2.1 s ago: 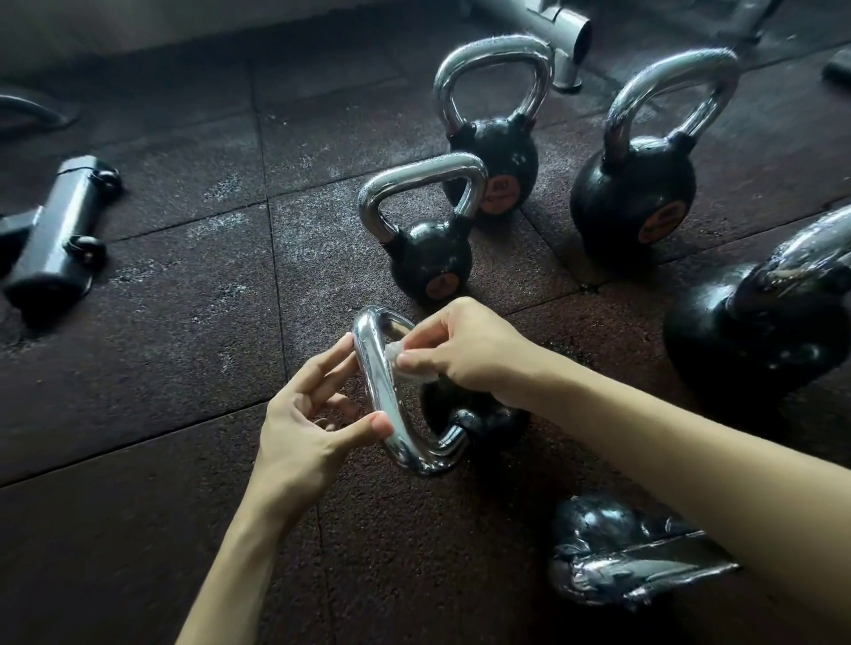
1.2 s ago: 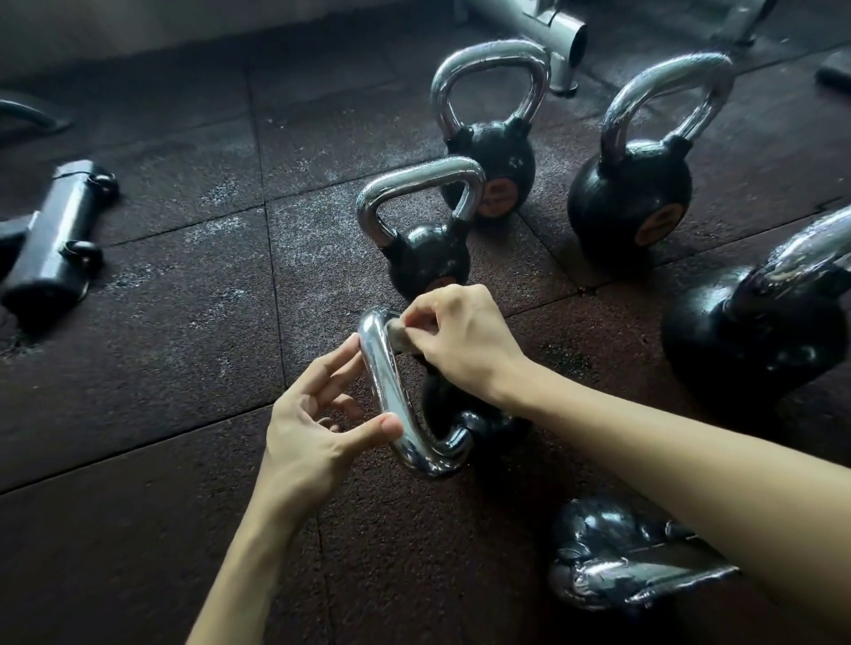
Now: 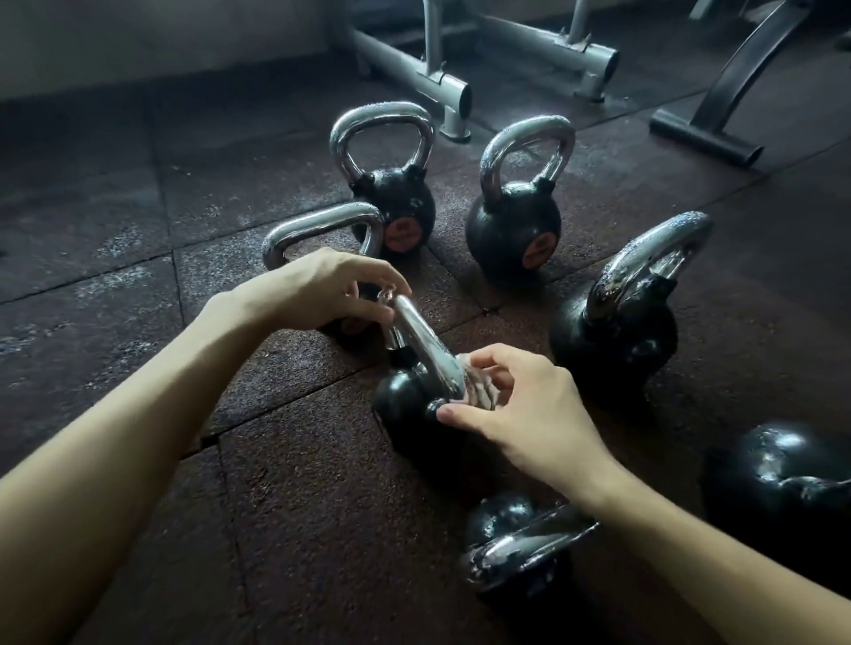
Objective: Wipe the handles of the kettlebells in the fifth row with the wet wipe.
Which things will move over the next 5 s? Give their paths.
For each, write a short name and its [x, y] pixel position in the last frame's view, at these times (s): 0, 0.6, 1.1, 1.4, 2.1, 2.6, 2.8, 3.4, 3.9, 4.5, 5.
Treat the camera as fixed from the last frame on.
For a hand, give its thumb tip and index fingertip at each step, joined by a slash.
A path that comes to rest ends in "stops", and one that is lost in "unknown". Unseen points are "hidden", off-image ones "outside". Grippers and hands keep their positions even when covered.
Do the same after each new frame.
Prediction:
white wet wipe: [476, 380] [473, 295] [466, 241] [396, 208] [301, 186] [314, 209] [322, 208] [313, 218] [336, 201] [333, 209] [369, 208]
small black kettlebell with chrome handle and orange label: [330, 253] [330, 253] [330, 253] [338, 258] [300, 247] [284, 242] [283, 241] [291, 256] [293, 255] [280, 252] [298, 255]
left hand: [390, 318]/[407, 295] [400, 346]/[365, 341] [357, 264]/[341, 266] [301, 242]/[290, 214] [288, 238]/[280, 222] [287, 228]/[282, 213] [286, 229]/[280, 216] [294, 232]/[285, 215] [283, 236]/[278, 219] [249, 240]/[250, 235] [302, 220]/[299, 210]
right hand: [440, 418]/[456, 374] [486, 334]/[477, 294] [476, 256]/[477, 240] [409, 211]/[406, 201] [301, 195]/[297, 183] [318, 217]/[318, 217] [325, 214]/[324, 207] [308, 214]/[306, 214] [331, 192]/[329, 197] [336, 202]/[330, 196] [376, 208]/[373, 203]

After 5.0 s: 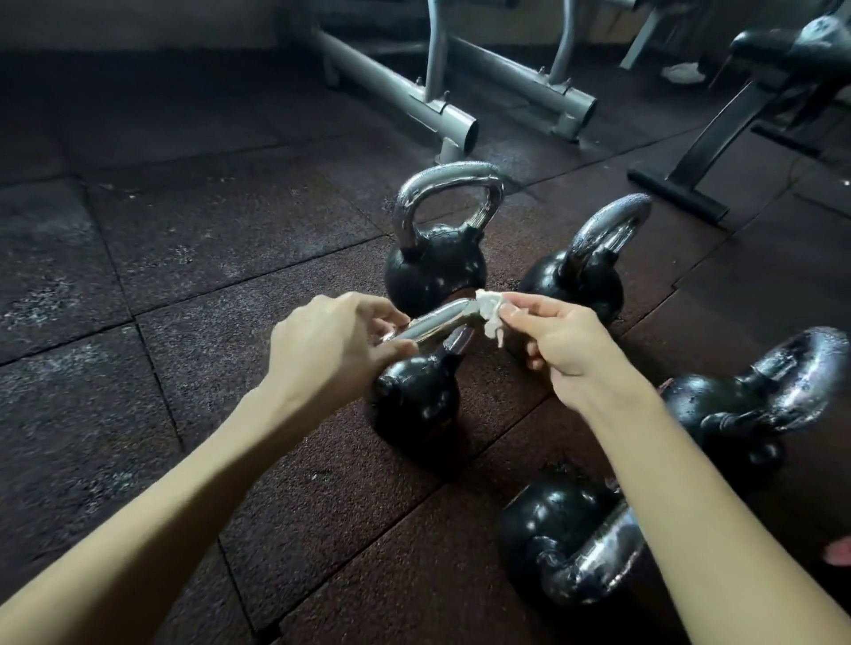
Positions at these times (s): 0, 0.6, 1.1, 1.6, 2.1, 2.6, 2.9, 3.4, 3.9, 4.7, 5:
white wet wipe: [489, 313] [448, 305] [403, 331] [382, 346] [344, 356] [373, 322] [379, 292] [408, 312] [463, 394] [468, 352] [485, 343]
small black kettlebell with chrome handle and orange label: [416, 383] [424, 381] [419, 382] [424, 375] [405, 376] [409, 377] [406, 375] [422, 381] [413, 371] [435, 373] [435, 373]
left hand: [427, 341]/[404, 316] [461, 330]/[462, 297] [434, 330]/[416, 322] [382, 366]/[371, 337] [354, 354]/[340, 349] [388, 331]/[377, 326] [386, 304]/[377, 299] [418, 321]/[400, 314] [455, 408]/[453, 386] [472, 368]/[409, 346] [480, 361]/[451, 326]
right hand: [498, 312]/[495, 306] [469, 291]/[452, 308] [460, 320]/[436, 292] [486, 309]/[465, 283] [446, 315]/[450, 309] [468, 370]/[441, 342] [472, 367]/[453, 325] [471, 372]/[457, 334] [475, 368]/[456, 337] [476, 367]/[461, 319] [493, 343]/[484, 336]

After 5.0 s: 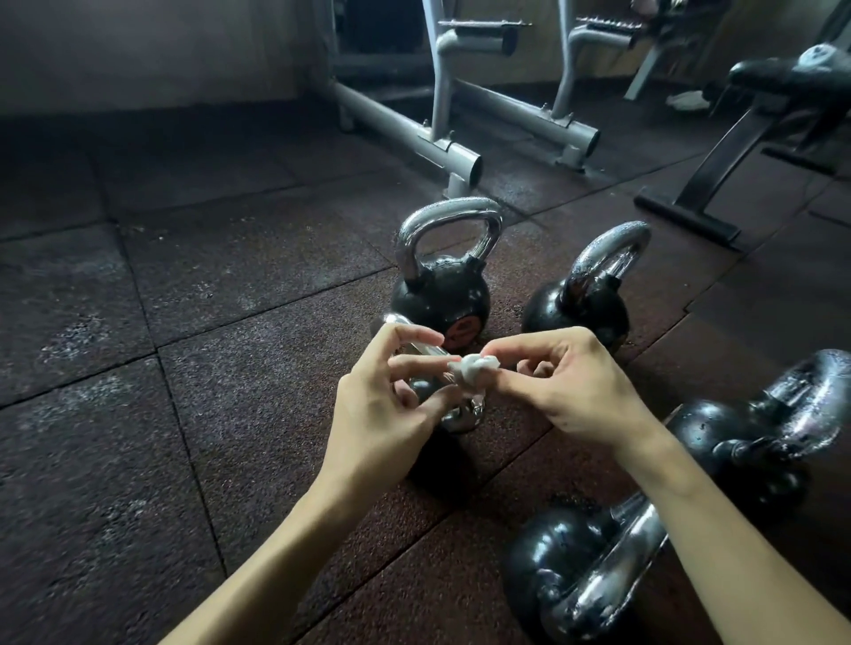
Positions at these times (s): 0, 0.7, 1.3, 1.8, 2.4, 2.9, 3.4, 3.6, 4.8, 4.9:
white wet wipe: [475, 371] [501, 338] [372, 370] [343, 354] [325, 383] [357, 453] [366, 443] [361, 447] [324, 369] [321, 372]
small black kettlebell with chrome handle and orange label: [432, 399] [412, 402] [368, 421] [364, 428] [368, 427] [364, 417] [357, 417] [360, 417] [357, 433] [356, 434]
left hand: [471, 388]/[442, 355] [443, 378]/[382, 314] [337, 440]/[283, 357] [326, 469]/[294, 360] [321, 458]/[296, 353] [322, 448]/[296, 349] [313, 443]/[292, 343] [314, 455]/[295, 350] [305, 473]/[287, 356] [304, 477]/[285, 360]
right hand: [480, 371]/[474, 364] [501, 333]/[505, 336] [375, 374]/[380, 370] [342, 357]/[343, 351] [321, 386]/[320, 376] [357, 456]/[355, 445] [358, 443]/[361, 443] [351, 446]/[347, 439] [313, 368]/[326, 374] [314, 371]/[325, 377]

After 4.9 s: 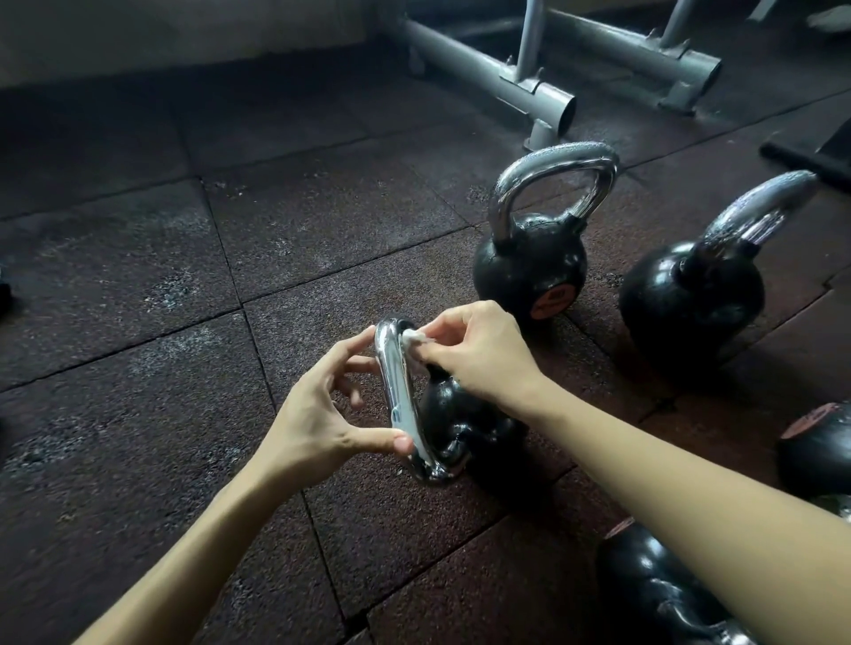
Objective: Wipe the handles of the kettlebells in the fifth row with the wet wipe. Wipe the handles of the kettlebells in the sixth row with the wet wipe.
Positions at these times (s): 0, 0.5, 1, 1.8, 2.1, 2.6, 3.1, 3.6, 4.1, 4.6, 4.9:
white wet wipe: [414, 340] [487, 347] [605, 377] [610, 388] [618, 371] [574, 307] [576, 314] [574, 169] [551, 152] [564, 138] [575, 129]
small black kettlebell with chrome handle and orange label: [452, 410] [466, 397] [504, 383] [499, 379] [498, 382] [481, 392] [486, 397] [507, 425] stops
left hand: [408, 455]/[379, 325] [451, 433]/[420, 294] [571, 358]/[551, 276] [517, 313]/[522, 282] [519, 321]/[492, 291] [490, 386]/[462, 359] [482, 383]/[458, 354] [513, 174]/[499, 143] [526, 176]/[511, 165] [527, 181]/[510, 164] [532, 184]/[513, 163]
right hand: [407, 339]/[417, 345] [486, 347]/[492, 344] [594, 393]/[593, 381] [566, 406]/[569, 376] [591, 389]/[589, 358] [571, 321]/[556, 292] [566, 321]/[558, 300] [576, 165]/[577, 153] [561, 148]/[546, 141] [572, 133]/[559, 125] [576, 122]/[571, 121]

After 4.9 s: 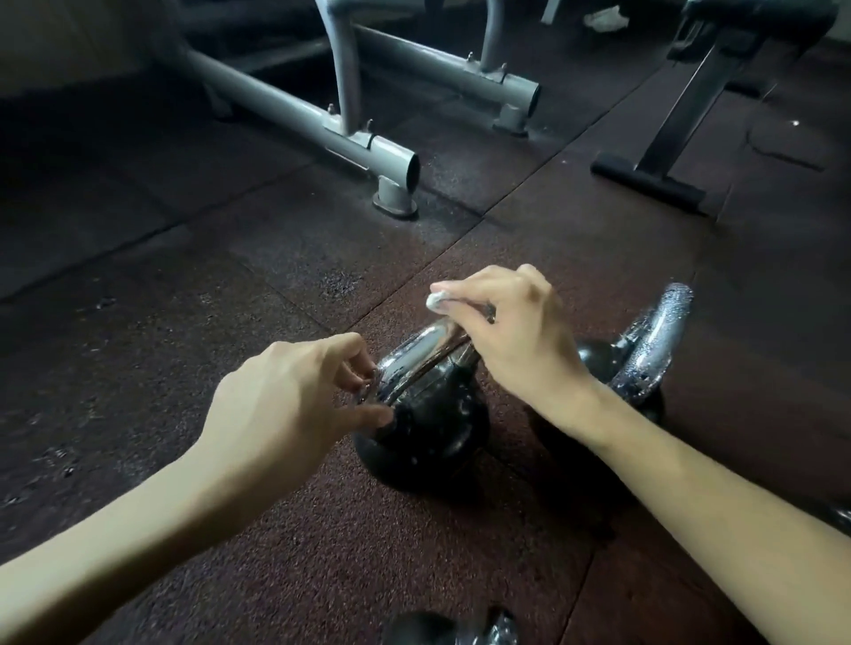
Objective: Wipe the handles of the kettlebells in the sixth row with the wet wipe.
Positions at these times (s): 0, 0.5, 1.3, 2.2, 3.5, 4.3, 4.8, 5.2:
white wet wipe: [437, 302] [440, 319] [510, 305] [460, 315] [353, 417] [482, 329] [558, 277] [501, 359]
left hand: [403, 412]/[367, 373] [429, 371]/[384, 365] [423, 383]/[401, 364] [425, 312]/[422, 274] [366, 435]/[367, 404] unknown
right hand: [437, 296]/[429, 289] [466, 311]/[445, 301] [515, 313]/[515, 294] [470, 303]/[465, 302] [454, 347]/[431, 313] [421, 434]/[401, 332] [546, 274]/[548, 286] [496, 352]/[489, 375]

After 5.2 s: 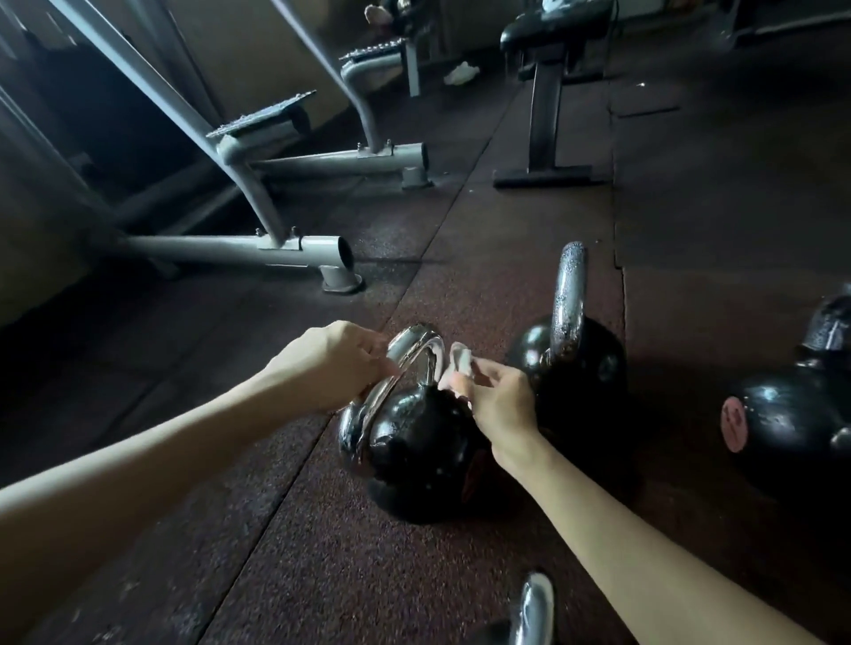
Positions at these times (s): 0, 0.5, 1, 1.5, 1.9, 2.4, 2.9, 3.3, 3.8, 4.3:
white wet wipe: [457, 363] [440, 351] [385, 333] [376, 344] [355, 314] [302, 351] [294, 435] [321, 450] [445, 328] [384, 331]
larger black kettlebell with chrome handle and orange label: [415, 428] [406, 426] [380, 419] [373, 425] [377, 423] [369, 426] [367, 422] [356, 427] [407, 450] [379, 462]
left hand: [403, 363]/[386, 363] [382, 350]/[378, 367] [307, 340]/[312, 357] [296, 356]/[301, 360] [309, 338]/[310, 344] [309, 336]/[312, 345] [296, 340]/[300, 344] [305, 342]/[311, 347] [415, 355]/[385, 354] [370, 341]/[381, 332]
right hand: [451, 360]/[454, 381] [436, 355]/[439, 371] [384, 334]/[395, 354] [368, 336]/[382, 359] [350, 321]/[361, 323] [298, 358]/[310, 358] [296, 436]/[312, 439] [335, 451]/[329, 444] [436, 339]/[437, 332] [380, 354]/[389, 332]

